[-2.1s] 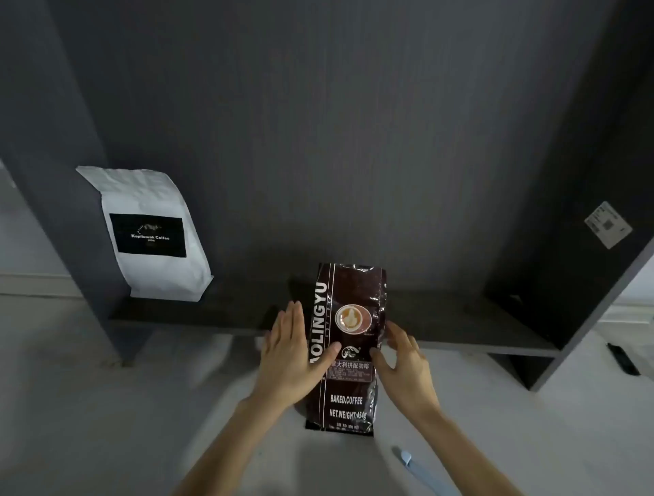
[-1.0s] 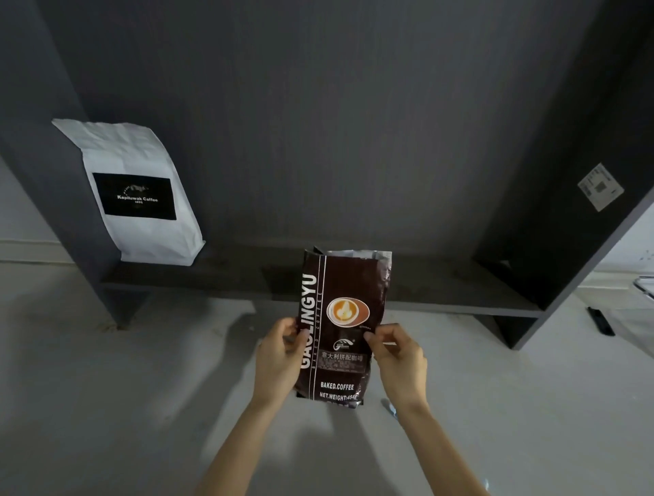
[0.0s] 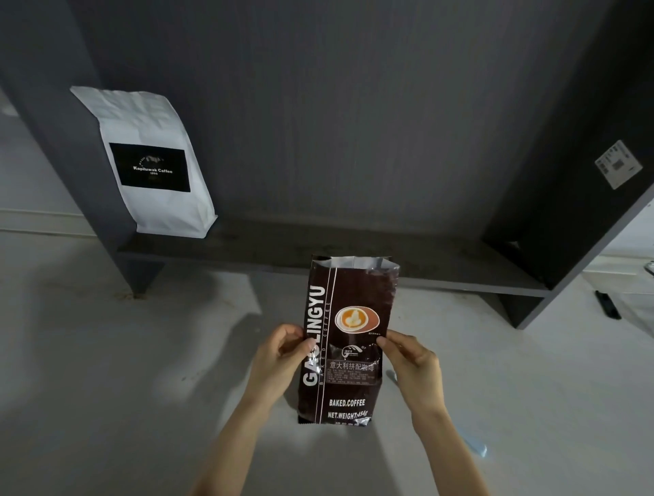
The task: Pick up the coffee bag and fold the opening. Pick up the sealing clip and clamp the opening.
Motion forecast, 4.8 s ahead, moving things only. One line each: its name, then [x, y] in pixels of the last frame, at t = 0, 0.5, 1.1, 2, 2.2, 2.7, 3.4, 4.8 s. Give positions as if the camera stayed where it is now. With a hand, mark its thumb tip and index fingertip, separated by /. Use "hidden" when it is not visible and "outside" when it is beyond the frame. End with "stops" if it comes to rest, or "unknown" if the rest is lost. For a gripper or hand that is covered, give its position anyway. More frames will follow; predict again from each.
dark brown coffee bag: [346, 344] [348, 346] [346, 367] [346, 370] [347, 370] [346, 371] [345, 370] [345, 364]
light blue sealing clip: [464, 439] [464, 439] [464, 439] [464, 439] [464, 439] [464, 439] [464, 439] [429, 316]
left hand: [316, 341]/[311, 339] [315, 326]/[319, 322] [309, 316]/[323, 312] [326, 339]/[329, 325] [327, 348]/[327, 327] [325, 341]/[329, 331] [321, 345]/[326, 334] [324, 334]/[328, 318]
right hand: [377, 338]/[378, 334] [391, 317]/[389, 308] [406, 331]/[385, 323] [380, 345]/[378, 320] [378, 344]/[376, 327] [377, 341]/[379, 343] [404, 370]/[405, 351] [420, 325]/[423, 309]

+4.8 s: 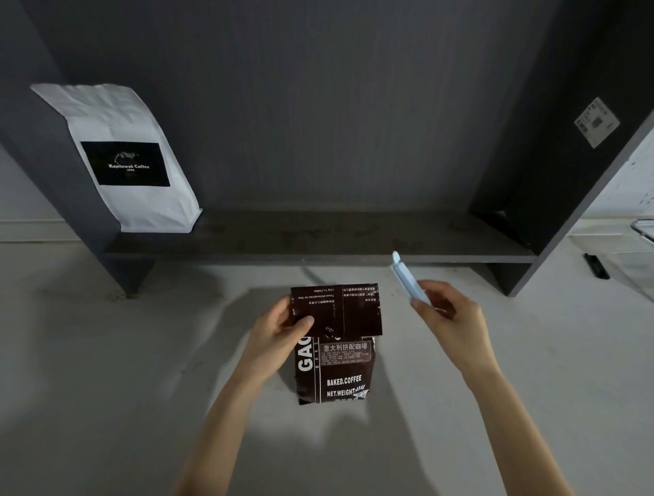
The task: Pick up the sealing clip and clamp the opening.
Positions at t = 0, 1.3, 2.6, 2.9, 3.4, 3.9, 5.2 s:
light blue sealing clip: [415, 288] [348, 296] [387, 274] [356, 292] [330, 298] [327, 304] [326, 306]
left hand: [314, 315]/[316, 300] [309, 278]/[326, 279] [311, 304]/[308, 270] [309, 312]/[301, 281] [311, 318]/[303, 293] [312, 318]/[307, 298] [300, 307]/[306, 299]
right hand: [408, 298]/[409, 282] [360, 305]/[349, 293] [425, 293]/[421, 284] [394, 300]/[390, 289] [370, 300]/[367, 282] [369, 303]/[366, 287] [369, 304]/[369, 291]

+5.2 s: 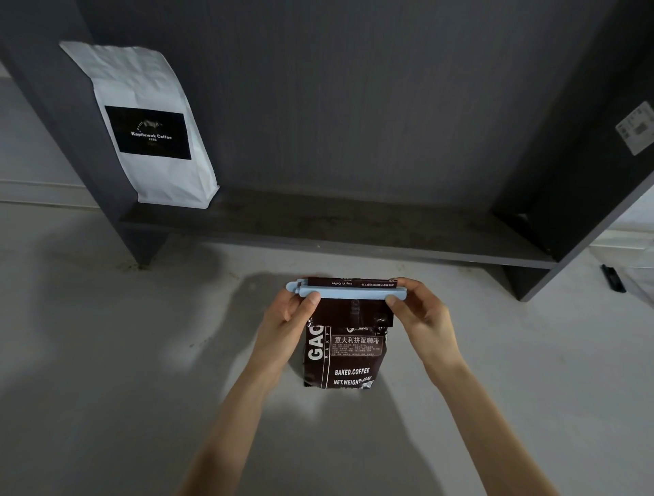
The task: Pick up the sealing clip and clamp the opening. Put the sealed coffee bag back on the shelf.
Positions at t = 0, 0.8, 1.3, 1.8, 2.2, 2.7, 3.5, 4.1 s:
dark brown coffee bag: [346, 332] [347, 335] [347, 335] [347, 336] [347, 336] [346, 333] [338, 320] [324, 259]
light blue sealing clip: [347, 292] [348, 295] [347, 296] [348, 297] [347, 298] [346, 293] [333, 268] [320, 203]
left hand: [317, 292]/[323, 285] [317, 294]/[319, 293] [312, 296]/[321, 294] [310, 292]/[321, 294] [306, 295]/[317, 288] [312, 298]/[321, 289] [317, 360]/[311, 328] [307, 298]/[303, 272]
right hand: [386, 296]/[387, 282] [388, 296]/[388, 282] [388, 298]/[388, 285] [386, 300]/[388, 287] [386, 301]/[388, 288] [388, 303]/[389, 280] [364, 358]/[369, 327] [352, 300]/[359, 266]

